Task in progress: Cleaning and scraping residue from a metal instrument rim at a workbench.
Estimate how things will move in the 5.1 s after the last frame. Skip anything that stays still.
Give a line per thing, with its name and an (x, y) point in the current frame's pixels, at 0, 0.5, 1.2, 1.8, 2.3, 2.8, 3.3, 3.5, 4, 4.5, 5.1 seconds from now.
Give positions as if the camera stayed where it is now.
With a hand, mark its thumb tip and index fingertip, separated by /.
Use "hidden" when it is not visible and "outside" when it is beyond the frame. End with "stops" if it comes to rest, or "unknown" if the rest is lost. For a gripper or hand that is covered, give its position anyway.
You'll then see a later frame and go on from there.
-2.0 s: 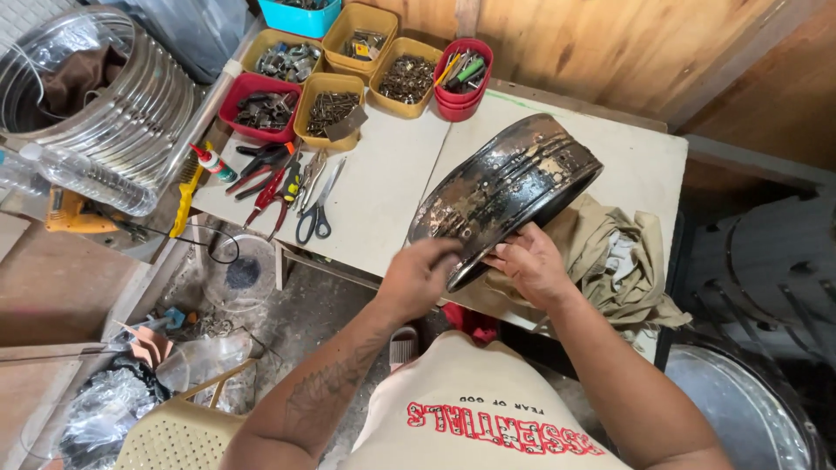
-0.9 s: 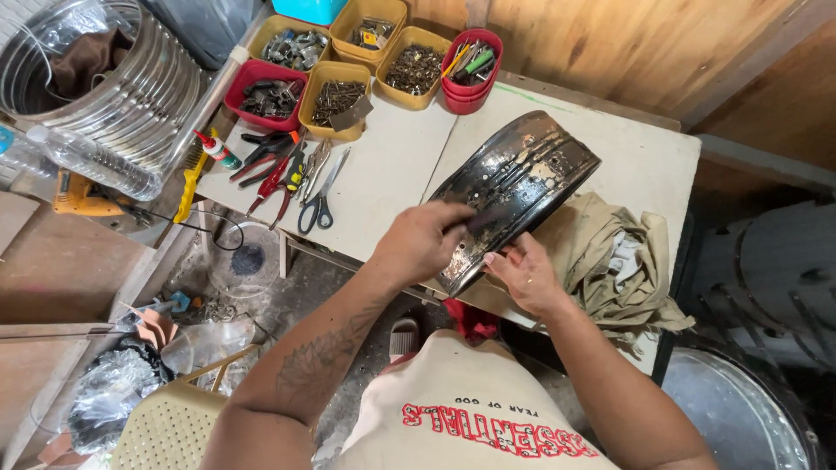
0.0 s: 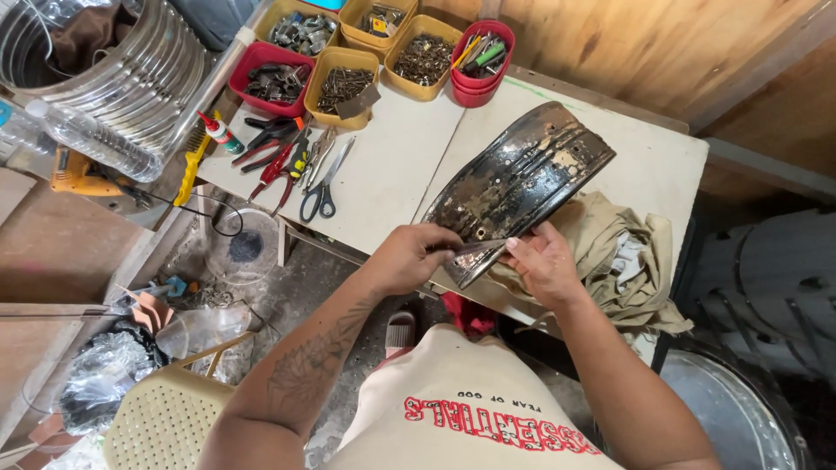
flat dark scraper blade: (478, 245) (472, 226) (465, 252) (471, 240) (464, 248) (458, 244) (467, 244) (475, 250) (462, 241) (458, 219) (472, 227)
left hand: (449, 254)/(460, 238) (448, 247)/(462, 224) (444, 277)/(455, 252) (449, 268)/(461, 241) (441, 271)/(455, 246) (442, 270)/(455, 245) (458, 269)/(466, 245) (462, 273)/(469, 251) (454, 260)/(458, 242) (451, 238)/(458, 219) (457, 237)/(466, 215)
right hand: (505, 236)/(520, 229) (520, 230)/(530, 231) (515, 242)/(521, 243) (516, 249)/(516, 246) (519, 254)/(519, 252) (516, 253)/(518, 252) (512, 253)/(514, 250) (513, 251)/(515, 250) (527, 239)/(532, 247) (523, 253)/(525, 246) (520, 253)/(522, 246)

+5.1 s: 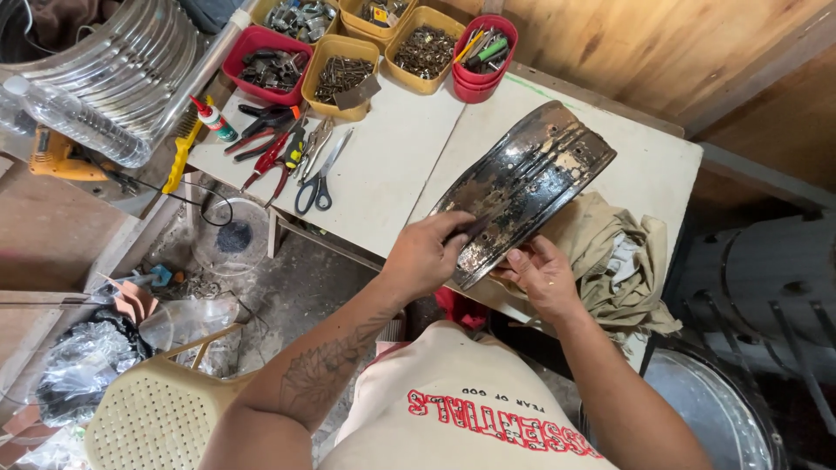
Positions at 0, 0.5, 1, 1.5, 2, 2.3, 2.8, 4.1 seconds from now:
flat dark scraper blade: (475, 226) (489, 209) (487, 225) (458, 227) (462, 208) (471, 200) (497, 244) (494, 227)
left hand: (461, 236)/(470, 214) (476, 226)/(486, 203) (474, 239)/(485, 219) (457, 238)/(459, 220) (458, 225)/(463, 206) (460, 231)/(470, 205) (471, 260)/(482, 233) (480, 257)/(493, 228)
right hand: (520, 252)/(522, 246) (515, 250)/(516, 245) (514, 247)/(516, 245) (522, 241)/(523, 246) (545, 220)/(539, 232) (556, 211)/(546, 227) (528, 228)/(531, 232) (505, 245)/(514, 233)

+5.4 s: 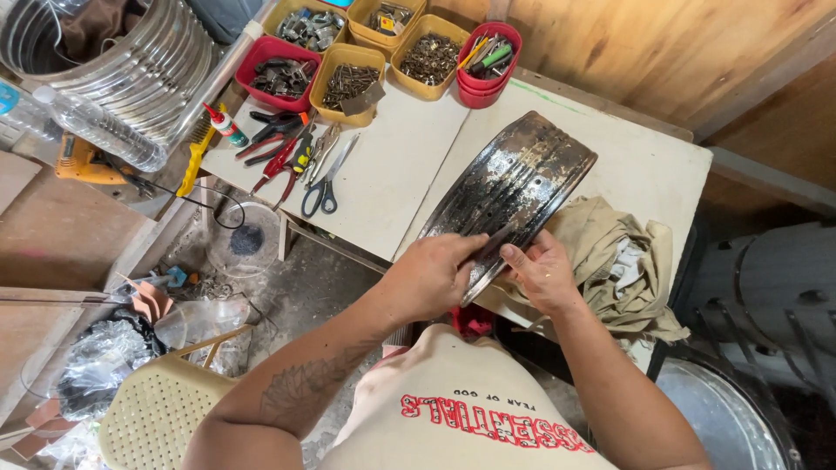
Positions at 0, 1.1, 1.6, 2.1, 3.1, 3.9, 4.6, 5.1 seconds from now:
flat dark scraper blade: (492, 243) (497, 233) (494, 235) (482, 233) (501, 226) (490, 206) (467, 223) (464, 233)
left hand: (473, 268)/(489, 242) (481, 252)/(498, 226) (466, 256)/(474, 233) (465, 260)/(470, 238) (465, 233)/(487, 208) (460, 217)/(479, 192) (443, 252)/(457, 224) (438, 254)/(454, 227)
right hand: (495, 241)/(501, 236) (495, 231)/(503, 233) (536, 227)/(525, 257) (536, 231)/(528, 262) (543, 220)/(544, 232) (523, 232)/(526, 243) (500, 264)/(506, 266) (493, 269)/(504, 275)

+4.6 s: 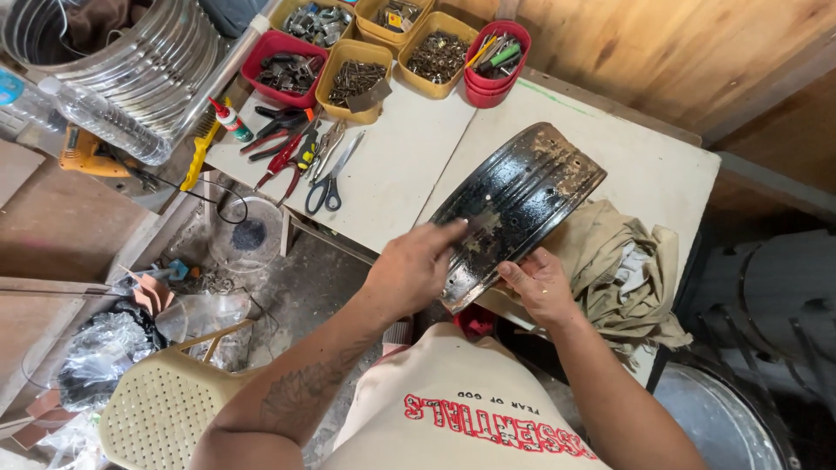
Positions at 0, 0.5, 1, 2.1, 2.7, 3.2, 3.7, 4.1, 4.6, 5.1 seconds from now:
black metal drum shell with peeling paint: (513, 210) (511, 213) (510, 212) (514, 205) (525, 196) (524, 205) (528, 202) (529, 202) (526, 203) (520, 207)
flat dark scraper blade: (475, 226) (472, 236) (453, 244) (458, 248) (442, 243) hidden hidden hidden hidden (458, 252)
left hand: (450, 255)/(465, 227) (446, 257)/(462, 230) (434, 263)/(446, 234) (444, 264)/(452, 243) (438, 259)/(444, 245) (450, 256)/(453, 244) (449, 263)/(453, 252) (450, 265)/(453, 255) (453, 270)/(457, 262) (448, 261)/(453, 248)
right hand: (505, 266)/(511, 269) (498, 272)/(509, 278) (503, 272)/(512, 275) (528, 247)/(531, 267) (514, 251)/(521, 269) (539, 236)/(537, 262) (546, 234)/(548, 258) (551, 233)/(552, 256) (494, 293)/(517, 301) (518, 252)/(523, 275)

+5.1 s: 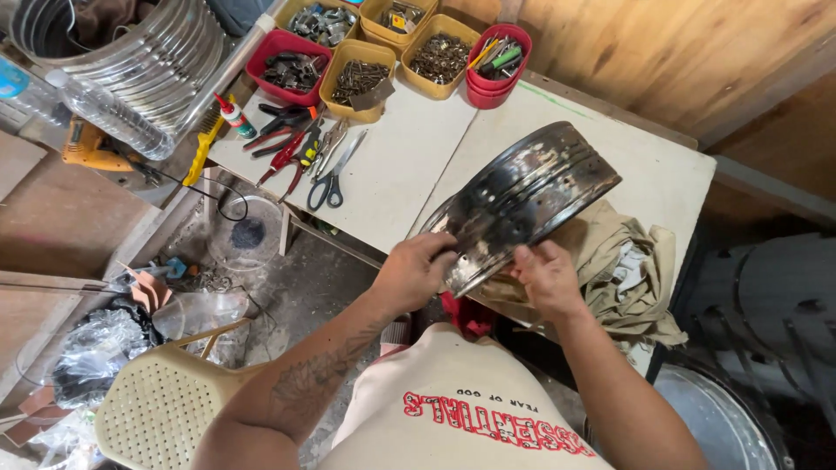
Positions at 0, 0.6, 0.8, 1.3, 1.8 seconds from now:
flat dark scraper blade: (460, 247) (484, 239) (463, 233) (444, 238) (461, 269)
left hand: (450, 255)/(455, 242) (463, 256)/(476, 236) (457, 255)/(464, 240) (440, 254)/(441, 246) (448, 285)/(453, 277)
right hand: (519, 249)/(524, 271) (535, 238)/(537, 257) (540, 238)/(539, 255) (547, 235)/(542, 254) (548, 230)/(535, 246)

